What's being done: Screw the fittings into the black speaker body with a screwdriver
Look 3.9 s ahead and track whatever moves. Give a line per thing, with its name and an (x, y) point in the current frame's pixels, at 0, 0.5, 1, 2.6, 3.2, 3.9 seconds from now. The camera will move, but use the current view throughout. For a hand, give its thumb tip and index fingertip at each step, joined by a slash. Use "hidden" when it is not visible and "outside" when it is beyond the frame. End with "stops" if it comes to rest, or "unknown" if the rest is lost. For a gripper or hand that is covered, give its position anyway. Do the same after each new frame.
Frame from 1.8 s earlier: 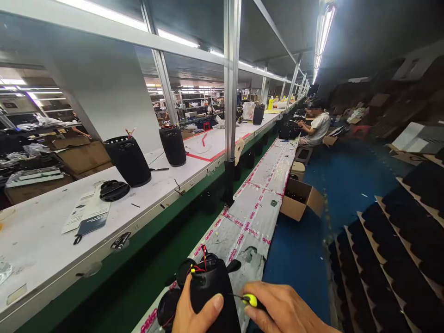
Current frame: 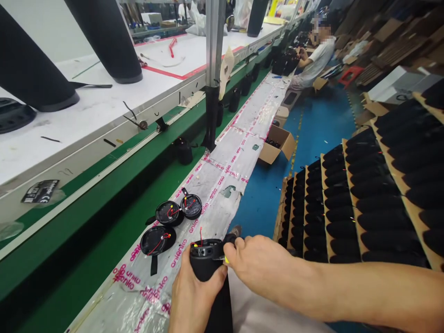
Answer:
black cylindrical speaker body: (212, 283) (211, 280) (210, 284) hidden (202, 289) (200, 288)
yellow and black screwdriver: (227, 261) (234, 251) (226, 257) (230, 248) (225, 251) (223, 259)
right hand: (244, 261)/(236, 264) (232, 256)/(240, 250) (226, 261)/(231, 258) (228, 257)/(229, 252) (223, 259)/(228, 251) (219, 266)/(226, 258)

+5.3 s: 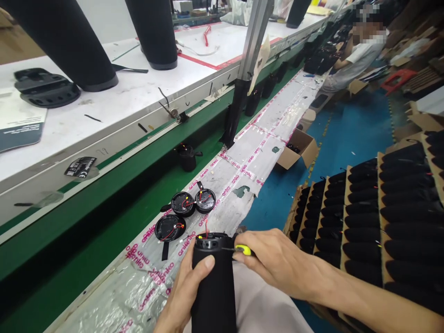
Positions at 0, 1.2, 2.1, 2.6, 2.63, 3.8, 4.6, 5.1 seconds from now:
black cylindrical speaker body: (214, 282) (211, 282) (219, 271) (212, 278) (212, 278) (214, 282) (219, 282) (217, 280)
yellow and black screwdriver: (243, 250) (235, 258) (245, 256) (259, 247) (259, 249) (236, 258) (243, 263) (236, 258)
left hand: (210, 252)/(209, 233) (220, 260)/(202, 235) (205, 244)/(197, 229) (209, 253)/(200, 235) (212, 254)/(199, 234) (215, 260)/(205, 234) (228, 264)/(210, 235) (220, 254)/(207, 232)
right hand: (237, 257)/(237, 252) (236, 261)/(238, 261) (230, 292)/(226, 242) (242, 258)/(242, 252) (244, 258)/(242, 252) (231, 264)/(237, 258) (247, 263)/(248, 263) (232, 260)/(239, 256)

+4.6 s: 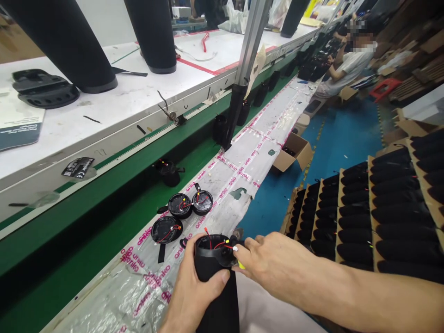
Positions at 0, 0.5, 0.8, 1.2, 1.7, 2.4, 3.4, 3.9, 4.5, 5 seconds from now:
yellow and black screwdriver: (241, 265) (234, 259) (236, 261) (231, 258) (234, 258) (234, 255) (232, 262) (235, 256) stops
left hand: (226, 265)/(208, 236) (218, 255)/(205, 233) (222, 255)/(203, 233) (217, 257)/(206, 235) (219, 256)/(207, 233) (220, 253)/(207, 232) (217, 255)/(199, 235) (221, 254)/(205, 233) (220, 256)/(200, 234) (218, 254)/(203, 233)
right hand: (244, 264)/(246, 264) (230, 261)/(237, 257) (240, 261)/(241, 264) (228, 263)/(235, 260) (235, 259)/(237, 256) (233, 256)/(238, 254) (243, 258)/(235, 257) (237, 257)/(240, 256) (248, 257)/(243, 260) (235, 255)/(237, 252)

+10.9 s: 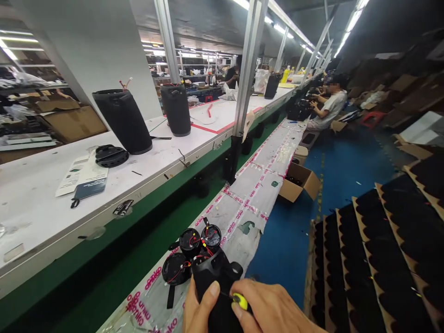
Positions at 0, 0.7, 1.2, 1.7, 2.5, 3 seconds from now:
black cylindrical speaker body: (219, 294) (217, 300) (210, 302) (211, 307) (213, 316) (215, 316)
yellow and black screwdriver: (240, 301) (233, 288) (229, 291) (231, 294) (235, 297) (240, 288)
left hand: (215, 278)/(212, 264) (216, 284)/(206, 266) (216, 286)/(192, 270) unknown
right hand: (241, 299)/(234, 294) (234, 289)/(234, 293) (235, 295)/(228, 281) (232, 299)/(233, 297) (241, 309)/(233, 294) (241, 300)/(235, 292)

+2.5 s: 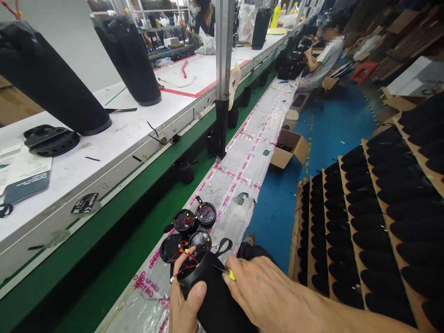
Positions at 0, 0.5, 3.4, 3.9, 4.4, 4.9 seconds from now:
black cylindrical speaker body: (212, 294) (214, 293) (220, 292) (219, 293) (218, 292) (215, 288)
yellow and black screwdriver: (231, 275) (235, 266) (235, 276) (236, 277) stops
left hand: (200, 275)/(190, 249) (189, 273)/(208, 261) (201, 259)/(199, 244) (201, 262)/(201, 244) (204, 267)/(195, 246) (219, 272)/(195, 244)
right hand: (237, 287)/(229, 271) (237, 279)/(231, 269) (239, 289)/(232, 261) unknown

